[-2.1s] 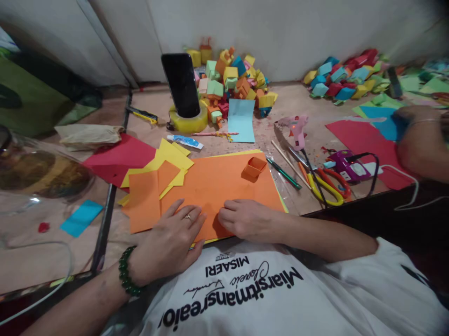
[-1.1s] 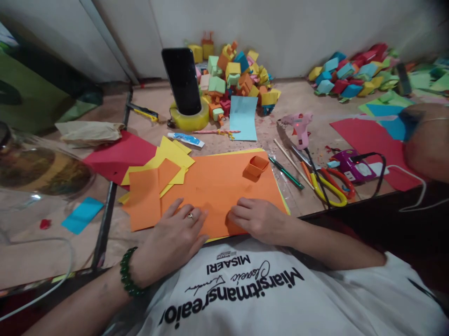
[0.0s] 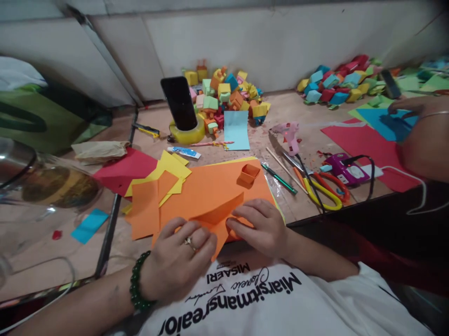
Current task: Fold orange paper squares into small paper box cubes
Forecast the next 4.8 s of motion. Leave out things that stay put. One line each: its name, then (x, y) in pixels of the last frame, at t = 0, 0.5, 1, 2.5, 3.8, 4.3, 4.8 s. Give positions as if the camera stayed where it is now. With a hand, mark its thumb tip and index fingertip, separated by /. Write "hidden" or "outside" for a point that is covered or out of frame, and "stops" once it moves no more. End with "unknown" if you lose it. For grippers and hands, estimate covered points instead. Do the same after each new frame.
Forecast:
orange paper square: (219, 220) (221, 222) (219, 219) (222, 213) (221, 206) (223, 202) (224, 203)
left hand: (207, 240)/(216, 237) (195, 230)/(209, 224) (186, 221)/(200, 218) (208, 212)/(203, 206) (205, 195)/(198, 205) (206, 195)/(198, 202) (202, 195)/(197, 197)
right hand: (233, 221)/(230, 224) (240, 233)/(238, 232) (243, 222)/(235, 225) (237, 219)/(247, 214) (241, 198)/(246, 202) (244, 195)/(249, 196) (249, 196)/(251, 196)

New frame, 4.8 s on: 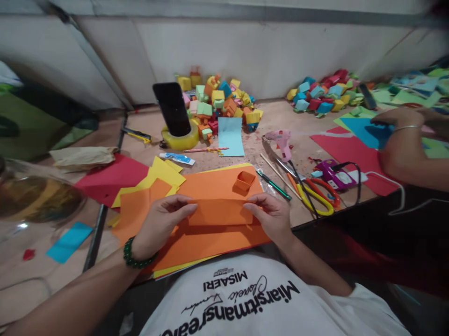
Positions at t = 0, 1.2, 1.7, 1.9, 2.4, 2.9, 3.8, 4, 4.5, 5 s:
orange paper square: (220, 212) (218, 216) (216, 218) (218, 220) (213, 227) (217, 228) (208, 226) (211, 228) (215, 230) (215, 230)
left hand: (197, 205)/(192, 207) (196, 208)/(190, 213) (192, 210)/(195, 207) (194, 217)/(211, 219) (192, 236)/(212, 237) (190, 237)/(211, 237) (190, 254)/(198, 240) (187, 254)/(197, 238) (196, 249)/(208, 233) (189, 236)/(187, 218)
right hand: (245, 204)/(248, 203) (241, 203)/(244, 207) (235, 207)/(237, 213) (235, 206)/(235, 209) (222, 229)/(215, 234) (238, 241)/(240, 243) (214, 247)/(210, 245) (225, 246)/(226, 243) (237, 234)/(233, 236) (244, 223)/(238, 220)

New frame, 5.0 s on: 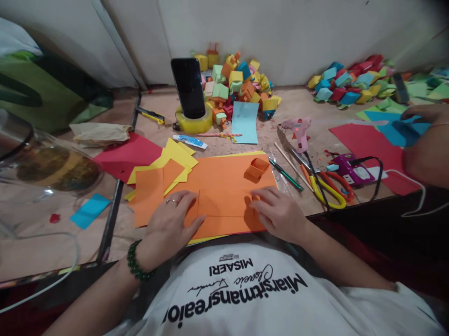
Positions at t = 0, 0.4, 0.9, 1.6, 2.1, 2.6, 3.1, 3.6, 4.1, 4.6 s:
orange paper square: (224, 212) (221, 210) (221, 209) (226, 202) (227, 197) (229, 190) (229, 191) (243, 204) (226, 204) (228, 205)
left hand: (200, 215)/(197, 199) (200, 210)/(200, 191) (200, 207)/(193, 178) (209, 218)/(218, 213) (198, 203)/(205, 203) (217, 215)/(227, 201) (192, 211)/(193, 203) (215, 218)/(225, 214) (214, 231)/(224, 226) (206, 202)/(205, 172)
right hand: (254, 208)/(248, 205) (236, 213)/(237, 188) (255, 201)/(244, 195) (251, 209)/(241, 212) (248, 205)/(242, 207) (242, 204)/(232, 201) (274, 209)/(261, 212) (261, 213)/(271, 189) (259, 212)/(244, 218) (249, 200)/(255, 174)

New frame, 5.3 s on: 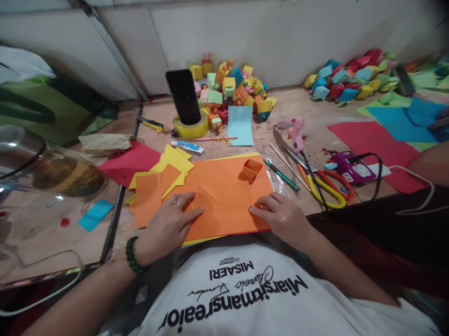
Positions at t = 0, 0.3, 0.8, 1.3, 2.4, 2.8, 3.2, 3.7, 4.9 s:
orange paper square: (222, 208) (224, 206) (226, 207) (225, 203) (229, 202) (223, 188) (220, 193) stops
left hand: (192, 213)/(204, 206) (204, 199)/(203, 177) (219, 230)/(227, 221) (196, 214)/(215, 200) (209, 203)/(205, 175) (216, 217)/(225, 211) (219, 232)/(218, 217) (207, 225)/(216, 216) (205, 230)/(215, 219)
right hand: (263, 208)/(251, 209) (263, 208)/(249, 210) (240, 218)/(235, 220) (242, 226)/(240, 209) (264, 212)/(256, 219) (241, 216)/(233, 216) (235, 223)/(233, 224) (231, 207)/(238, 212) (231, 204)/(238, 209)

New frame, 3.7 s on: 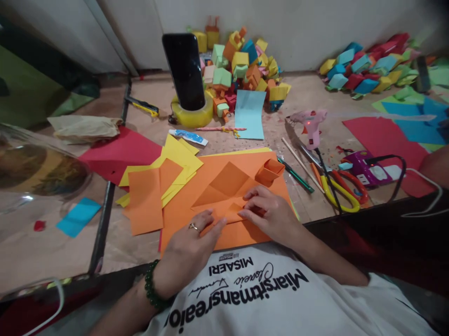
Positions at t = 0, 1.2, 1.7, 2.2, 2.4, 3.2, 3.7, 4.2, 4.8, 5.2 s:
orange paper square: (227, 193) (227, 193) (226, 193) (229, 194) (230, 194) (233, 200) stops
left hand: (214, 232)/(224, 220) (212, 237)/(223, 223) (212, 237)/(221, 224) (215, 235)/(219, 225) (224, 227)/(225, 223) (219, 231)/(230, 220) (218, 240)/(229, 233) (216, 242)/(227, 235) (217, 241)/(230, 233) (219, 243)/(230, 234)
right hand: (241, 209)/(247, 214) (240, 206)/(247, 211) (242, 205)/(240, 205) (258, 221)/(247, 223) (270, 219)/(254, 223) (258, 222)/(245, 224) (244, 213)/(250, 216) (238, 208)/(247, 211) (237, 211)/(241, 201) (254, 208)/(254, 190)

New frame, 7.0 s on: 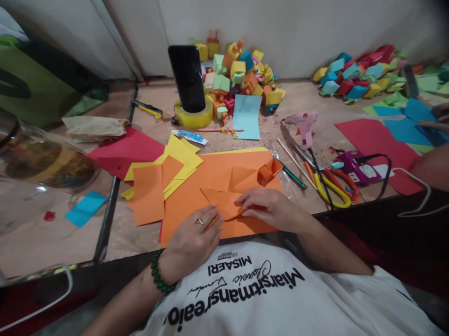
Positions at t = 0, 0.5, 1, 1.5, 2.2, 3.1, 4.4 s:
left hand: (220, 228)/(224, 219) (219, 225)/(226, 215) (216, 225)/(225, 216) (216, 226)/(226, 217) (218, 225)/(225, 214) (219, 216)/(229, 209) (209, 195)/(220, 188)
right hand: (243, 211)/(243, 214) (229, 198)/(239, 197) (228, 196)/(238, 197) (228, 197)/(236, 197) (224, 207)/(231, 189) (259, 196)/(243, 187) (254, 206)/(235, 200)

